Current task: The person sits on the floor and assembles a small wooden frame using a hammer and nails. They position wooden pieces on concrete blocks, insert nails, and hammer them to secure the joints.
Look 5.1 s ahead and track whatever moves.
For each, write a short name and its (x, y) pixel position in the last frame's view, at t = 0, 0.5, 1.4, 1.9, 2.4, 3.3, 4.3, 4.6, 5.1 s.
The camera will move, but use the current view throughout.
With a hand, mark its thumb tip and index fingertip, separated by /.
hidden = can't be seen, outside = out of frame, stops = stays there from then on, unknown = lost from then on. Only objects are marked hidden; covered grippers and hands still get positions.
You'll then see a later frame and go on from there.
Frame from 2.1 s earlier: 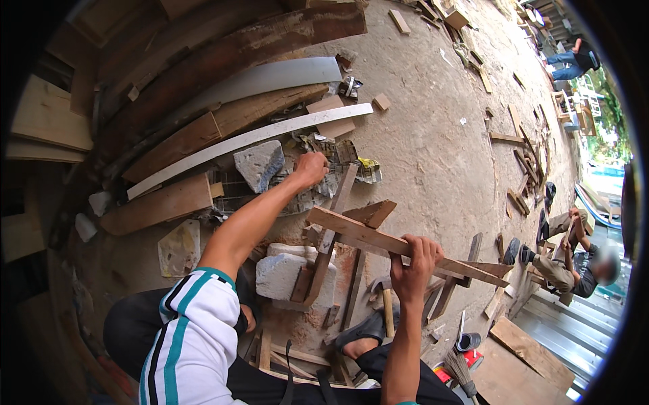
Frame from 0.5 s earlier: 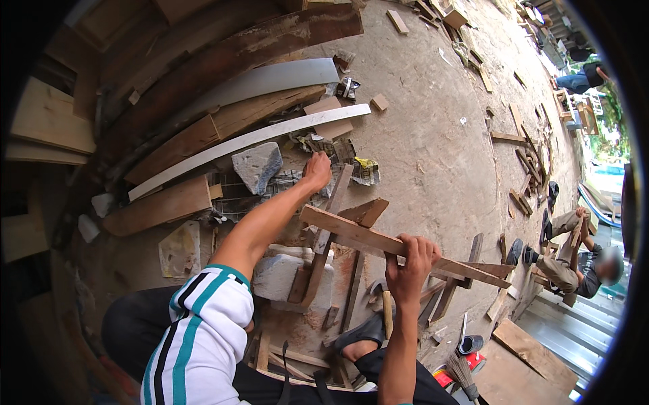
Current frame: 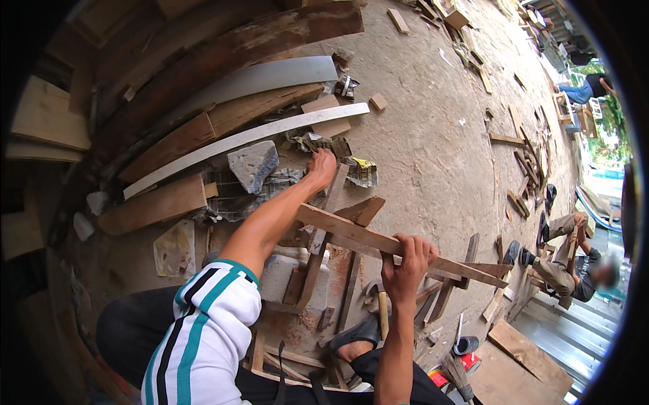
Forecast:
wooden frame: (381, 251) (382, 251) (377, 255) (379, 259) (381, 255) (394, 260) (405, 279) (398, 277) (397, 270)
small wooden block: (294, 287) (294, 287) (294, 287) (294, 287) (294, 287) (294, 287) (297, 276) (293, 281) (314, 280)
left hand: (328, 165)/(325, 157) (280, 146)/(272, 148) (264, 156)/(260, 151) (281, 191)/(277, 185) (275, 198)/(272, 193) (292, 268)/(286, 259) (297, 272)/(289, 258) (296, 274)/(284, 263) (319, 275)/(303, 261)
right hand: (390, 251)/(400, 240) (390, 243)/(400, 231) (392, 249)/(405, 241) (394, 260)/(406, 253) (391, 247)/(405, 239) (384, 238)/(403, 231) (383, 251)/(401, 239) (377, 252)/(386, 240) (377, 253)/(386, 243)

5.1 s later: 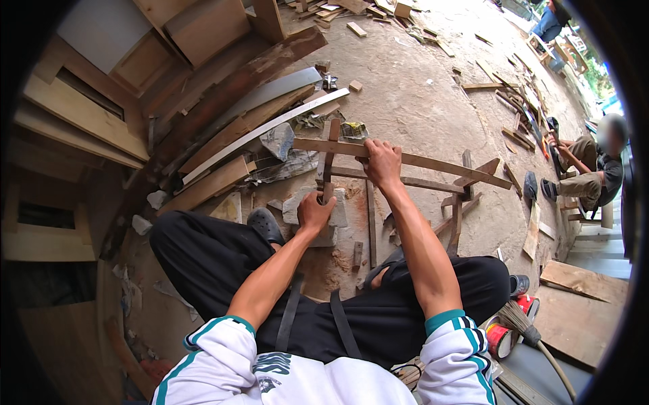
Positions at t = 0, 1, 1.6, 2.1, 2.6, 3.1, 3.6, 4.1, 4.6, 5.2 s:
claw hammer with wooden handle: (392, 225) (392, 225) (392, 225) (392, 225) (392, 225) (392, 225) (392, 225) (373, 219) (375, 228) (342, 192)
left hand: (335, 200)/(322, 196) (338, 189)/(324, 191) (340, 189)/(325, 190) (339, 190)/(325, 191) (340, 189)/(326, 189) (292, 165)/(286, 163) (317, 135)/(312, 121) (315, 138)/(313, 125) (312, 136)/(309, 123) (324, 119)/(320, 107)
right hand: (365, 158)/(367, 147) (366, 158)/(370, 148) (370, 158)/(377, 151) (370, 158)/(376, 148) (371, 160)/(374, 146) (368, 166)/(370, 145) (381, 181)/(392, 172) (370, 212)/(389, 222) (371, 215)/(371, 219) (327, 188)/(345, 192)

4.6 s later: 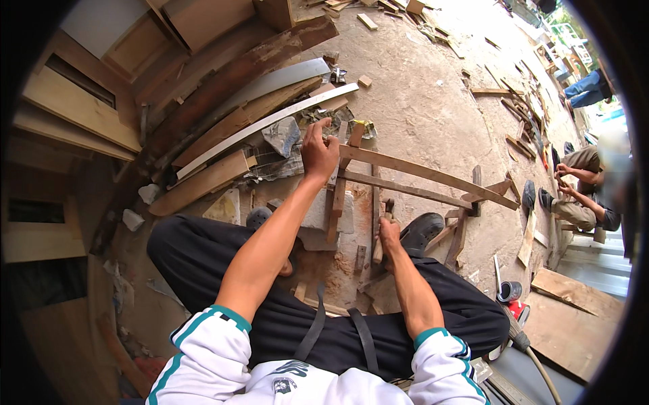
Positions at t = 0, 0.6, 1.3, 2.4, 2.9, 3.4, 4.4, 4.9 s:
wooden frame: (408, 182) (412, 172) (409, 156) stops
claw hammer with wooden handle: (383, 231) (356, 196) (396, 204) (338, 219) (374, 261) (346, 236) (354, 246) (360, 239)
left hand: (330, 136)/(328, 121) (343, 117)/(339, 103) (343, 102)/(339, 93) (298, 207)/(298, 206) (320, 200)/(319, 198) (321, 205)/(319, 202) (324, 202)/(321, 199) (324, 206)/(325, 201)
right hand: (380, 218)/(379, 222) (340, 191)/(358, 196) (384, 195)/(392, 203) (334, 217)/(341, 214) (371, 248)/(377, 251) (336, 227)/(339, 221) (345, 230)/(348, 230) (351, 225)/(352, 224)

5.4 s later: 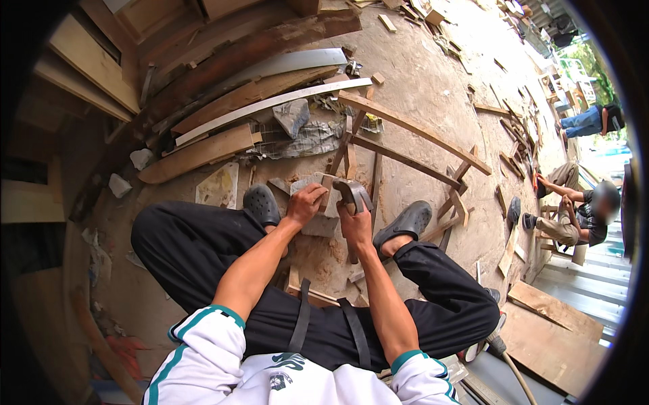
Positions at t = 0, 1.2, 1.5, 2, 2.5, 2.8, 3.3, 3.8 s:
claw hammer with wooden handle: (352, 209) (345, 207) (350, 207) (341, 210) (341, 207) (338, 207) (340, 206) (352, 207)
left hand: (322, 196)/(326, 190) (323, 195)/(324, 189) (324, 197)/(326, 192) (323, 197)/(326, 190) (323, 198)/(325, 192) (323, 197)/(325, 191) (324, 197)/(326, 192) (331, 209)/(319, 184)

